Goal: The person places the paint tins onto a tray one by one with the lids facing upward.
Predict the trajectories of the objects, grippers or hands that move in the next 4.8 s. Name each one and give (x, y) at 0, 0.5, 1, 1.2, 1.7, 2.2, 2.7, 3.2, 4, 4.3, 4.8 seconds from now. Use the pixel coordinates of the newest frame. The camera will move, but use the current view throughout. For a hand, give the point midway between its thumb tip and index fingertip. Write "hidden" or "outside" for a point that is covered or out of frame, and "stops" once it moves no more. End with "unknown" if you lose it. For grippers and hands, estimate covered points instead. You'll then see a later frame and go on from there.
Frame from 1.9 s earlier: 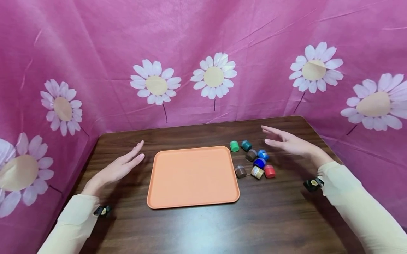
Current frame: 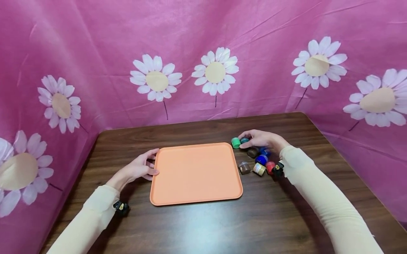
dark green paint tin: (245, 142) (246, 141) (247, 141) (248, 141) (248, 135) (229, 135) (208, 139) (187, 144) (171, 152) (169, 154) (167, 155)
right hand: (244, 144) (246, 144) (248, 145) (249, 144) (249, 136) (231, 135) (210, 141) (187, 146) (171, 155) (168, 157) (165, 159)

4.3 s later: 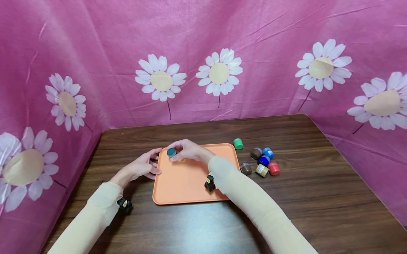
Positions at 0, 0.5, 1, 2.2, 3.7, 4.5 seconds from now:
right hand: (171, 157) (168, 159) (170, 158) (171, 158) (178, 155) (245, 158)

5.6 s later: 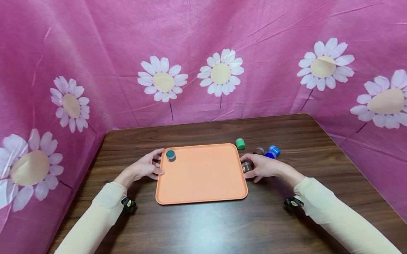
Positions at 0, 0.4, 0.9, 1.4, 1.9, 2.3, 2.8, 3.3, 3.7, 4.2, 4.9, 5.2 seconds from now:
brown paint tin: (247, 167) (247, 167) (247, 167) (247, 166) (236, 159) (218, 153) (208, 152) (200, 148) (192, 149) stops
right hand: (246, 171) (247, 172) (247, 173) (247, 171) (236, 164) (219, 157) (209, 157) (199, 150) (191, 153) stops

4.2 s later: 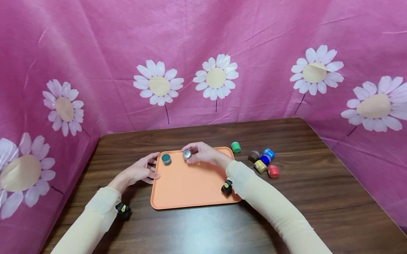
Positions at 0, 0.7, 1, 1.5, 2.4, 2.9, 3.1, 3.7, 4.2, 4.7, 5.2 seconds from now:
right hand: (188, 158) (187, 158) (187, 158) (186, 159) (186, 160) (186, 159) (186, 159) (186, 158) (186, 158) (191, 158) (219, 155)

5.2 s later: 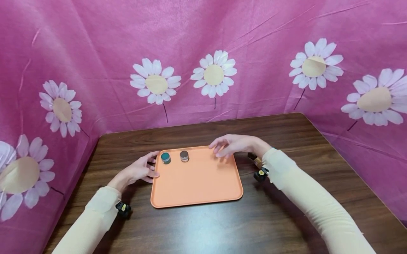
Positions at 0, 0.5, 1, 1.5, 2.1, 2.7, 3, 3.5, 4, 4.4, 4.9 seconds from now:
dark brown paint tin: (253, 153) (253, 153) (253, 153) (253, 153) (249, 153) (250, 153) (250, 153) (247, 144) (233, 138) (225, 139) (216, 143)
right hand: (217, 153) (238, 146) (247, 144) (252, 152) (251, 157) (252, 158) (252, 157) (248, 148) (233, 140) (225, 141) (218, 146)

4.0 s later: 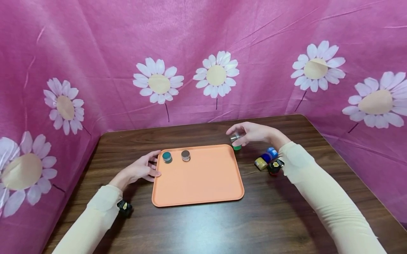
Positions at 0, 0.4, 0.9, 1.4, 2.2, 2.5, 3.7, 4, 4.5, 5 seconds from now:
dark brown paint tin: (235, 138) (227, 140) (218, 143) (214, 146) (210, 151) (208, 153) stops
right hand: (235, 140) (227, 141) (220, 146) (215, 150) (211, 155) (210, 157) (210, 155) stops

